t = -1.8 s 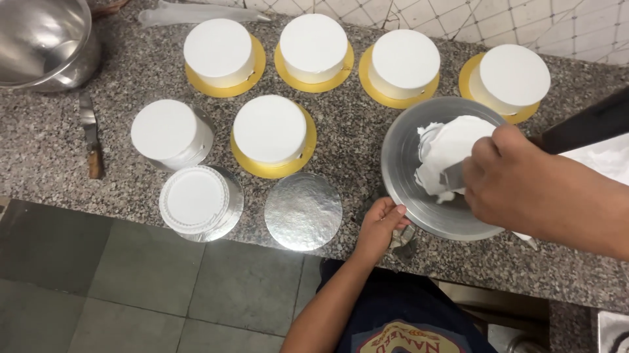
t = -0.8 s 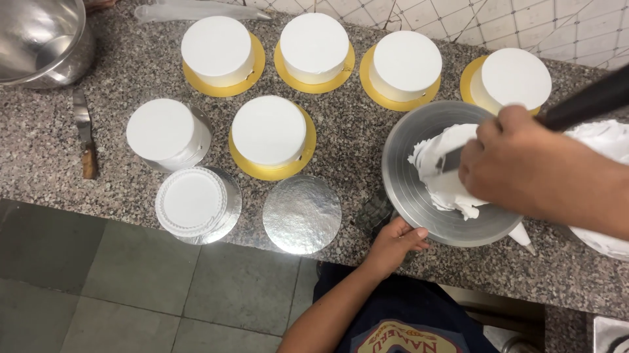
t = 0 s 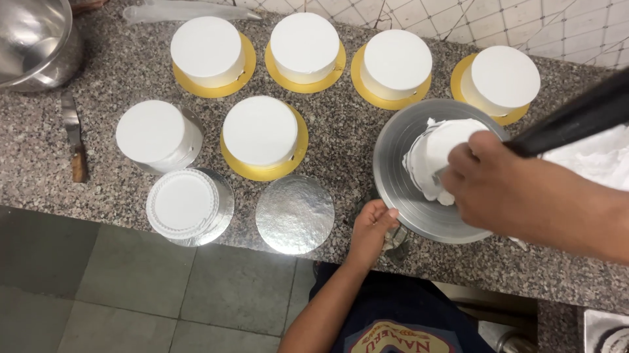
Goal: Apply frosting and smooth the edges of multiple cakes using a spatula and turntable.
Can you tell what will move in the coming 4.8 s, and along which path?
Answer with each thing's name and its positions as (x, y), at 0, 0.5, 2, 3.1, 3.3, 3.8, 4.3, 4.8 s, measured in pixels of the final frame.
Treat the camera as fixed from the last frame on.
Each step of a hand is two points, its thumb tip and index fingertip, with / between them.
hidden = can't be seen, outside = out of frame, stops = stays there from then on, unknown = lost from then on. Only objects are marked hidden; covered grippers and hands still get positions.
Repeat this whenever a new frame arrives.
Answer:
long black-handled icing spatula: (516, 148) (524, 136) outside (558, 151) (507, 153) (521, 129) (525, 132) (505, 132)
left hand: (397, 214)/(398, 209) (401, 217)/(400, 210) (395, 217)/(393, 210) (402, 218)/(404, 214) (398, 214)/(399, 210) (403, 216)/(405, 211) (408, 221)/(409, 217) (392, 211)/(394, 207)
right hand: (510, 188)/(507, 175) (519, 162)/(524, 158) outside (576, 196)/(512, 167) (493, 185)/(500, 179) (501, 171)/(509, 160) (513, 186)/(503, 170) (497, 170)/(501, 160)

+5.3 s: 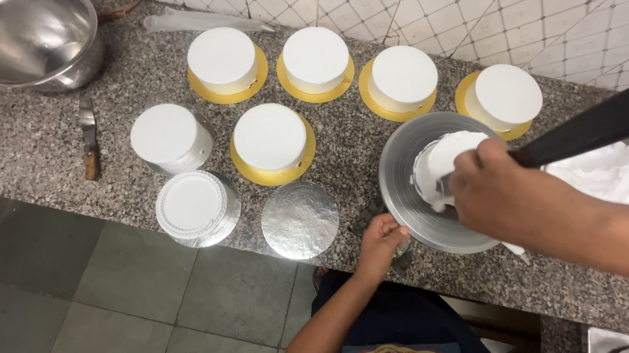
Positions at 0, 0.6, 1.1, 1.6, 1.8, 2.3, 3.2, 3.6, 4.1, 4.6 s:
long black-handled icing spatula: (516, 158) (535, 161) outside outside outside outside (500, 137) (522, 132) (529, 140) (509, 133)
left hand: (409, 230)/(404, 219) (406, 229)/(402, 220) (399, 228)/(395, 220) (393, 227)/(390, 218) (393, 228)/(389, 219) (396, 226)/(392, 218) (403, 222)/(405, 217) (408, 228)/(411, 226) (414, 234)/(417, 230) (408, 230)/(411, 226)
right hand: (509, 197)/(512, 181) (520, 205)/(483, 178) outside outside outside outside (493, 175)/(501, 167) (500, 178)/(502, 167) (498, 185)/(495, 171) (501, 186)/(504, 174)

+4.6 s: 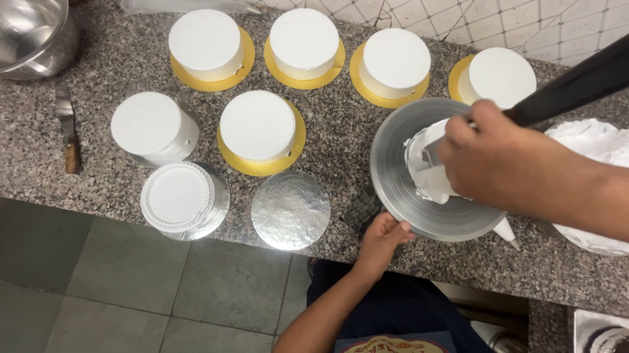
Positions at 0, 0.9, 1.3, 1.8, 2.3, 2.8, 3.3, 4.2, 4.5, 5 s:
long black-handled icing spatula: (509, 119) (584, 117) (494, 118) (514, 136) (516, 142) (516, 129) (522, 129) (507, 127) (509, 128) (512, 154)
left hand: (402, 220)/(404, 217) (405, 224)/(403, 216) (406, 224)/(405, 216) (399, 221)/(398, 214) (397, 221)/(396, 214) (399, 224)/(398, 218) (414, 234)/(416, 231) (398, 223)/(396, 214) (399, 223)/(395, 211) (390, 216)/(384, 203)
right hand: (499, 175)/(503, 162) (515, 169)/(486, 153) (470, 159)/(480, 148) (492, 175)/(507, 166) (490, 175)/(503, 166) (499, 180)/(507, 169) (485, 172)/(494, 163) (490, 170)/(501, 162) (493, 173)/(503, 161) (494, 181)/(502, 172)

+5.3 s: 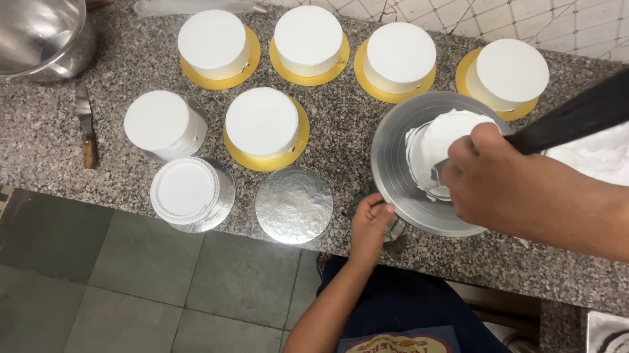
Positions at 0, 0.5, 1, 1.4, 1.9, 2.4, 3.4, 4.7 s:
long black-handled icing spatula: (513, 143) (509, 146) (510, 128) (520, 149) (509, 151) (512, 161) (529, 177) (558, 315)
round metal cake turntable: (444, 164) (441, 166) (443, 166) (444, 167) (444, 164) (450, 164) (458, 164) (466, 158)
roughly frosted white cake: (450, 152) (447, 154) (446, 155) (451, 155) (453, 152) (462, 151) (470, 153) (466, 148)
left hand: (396, 211)/(390, 199) (407, 220)/(397, 203) (406, 219)/(398, 203) (408, 223)/(400, 206) (404, 212)/(389, 193) (400, 200)/(389, 183) (366, 170)/(370, 164) (354, 179)/(366, 182)
right hand: (494, 170)/(501, 158) (500, 172)/(495, 159) (496, 174)/(505, 162) (495, 179)/(503, 168) (502, 197)/(503, 178) (512, 199)/(506, 181) (536, 216)/(526, 201) (560, 315)/(544, 316)

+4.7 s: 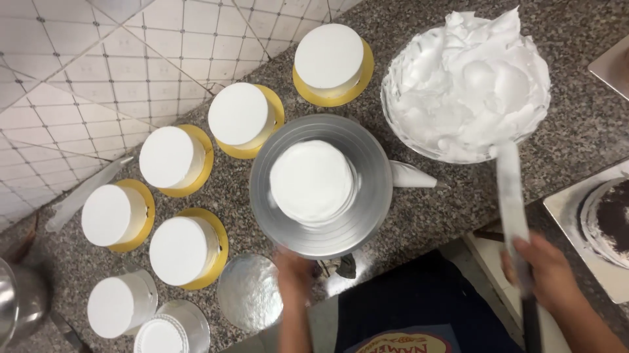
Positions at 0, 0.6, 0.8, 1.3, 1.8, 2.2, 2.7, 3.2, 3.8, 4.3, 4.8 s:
long black-handled icing spatula: (518, 240) (425, 233) (419, 233) (418, 233) (421, 236) (492, 229) (463, 187) (469, 259) (328, 316) (375, 250) (288, 221)
round metal cake turntable: (321, 186) (315, 193) (318, 195) (320, 193) (320, 193) (320, 193) (324, 190) (323, 196) (323, 196) (323, 196) (331, 198)
dark grey cloth: (336, 267) (336, 267) (336, 267) (336, 267) (336, 267) (336, 267) (336, 267) (336, 268) (242, 341) (239, 300) (206, 335)
left hand: (272, 251)/(288, 241) (341, 287)/(345, 257) (302, 261)/(298, 249) (345, 277)/(344, 271) (326, 263)/(324, 256) (348, 280)/(329, 261) (343, 257)/(322, 239) (334, 252)/(314, 241) (284, 325)/(277, 300) (291, 280)/(272, 262) (350, 262)/(359, 253)
right hand: (519, 239)/(509, 248) (424, 240)/(418, 205) (421, 238)/(413, 206) (418, 239)/(411, 206) (417, 240)/(411, 207) (476, 233)/(482, 201) (459, 216)/(463, 180) (467, 289)/(471, 250) (345, 341)/(319, 323) (419, 255)/(394, 238) (314, 249)/(312, 245)

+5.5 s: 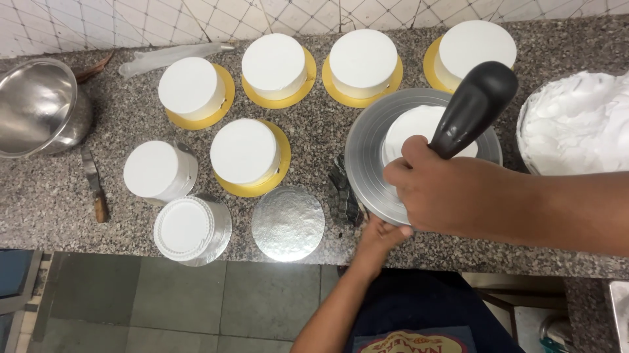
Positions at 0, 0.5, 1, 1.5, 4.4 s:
long black-handled icing spatula: (440, 147) (451, 150) (457, 156) (467, 154) (624, 267)
round metal cake turntable: (423, 161) (422, 161) (425, 160) (424, 160) (436, 143)
roughly frosted white cake: (426, 145) (425, 145) (428, 144) (428, 145) (432, 132)
left hand: (393, 217)/(384, 196) (371, 196)/(362, 180) (401, 213)/(391, 191) (367, 192)/(362, 179) (302, 196)/(305, 183)
right hand: (440, 187)/(457, 182) (460, 189)/(469, 185) (468, 194)/(471, 187) (481, 190)/(485, 186) (616, 278)/(599, 270)

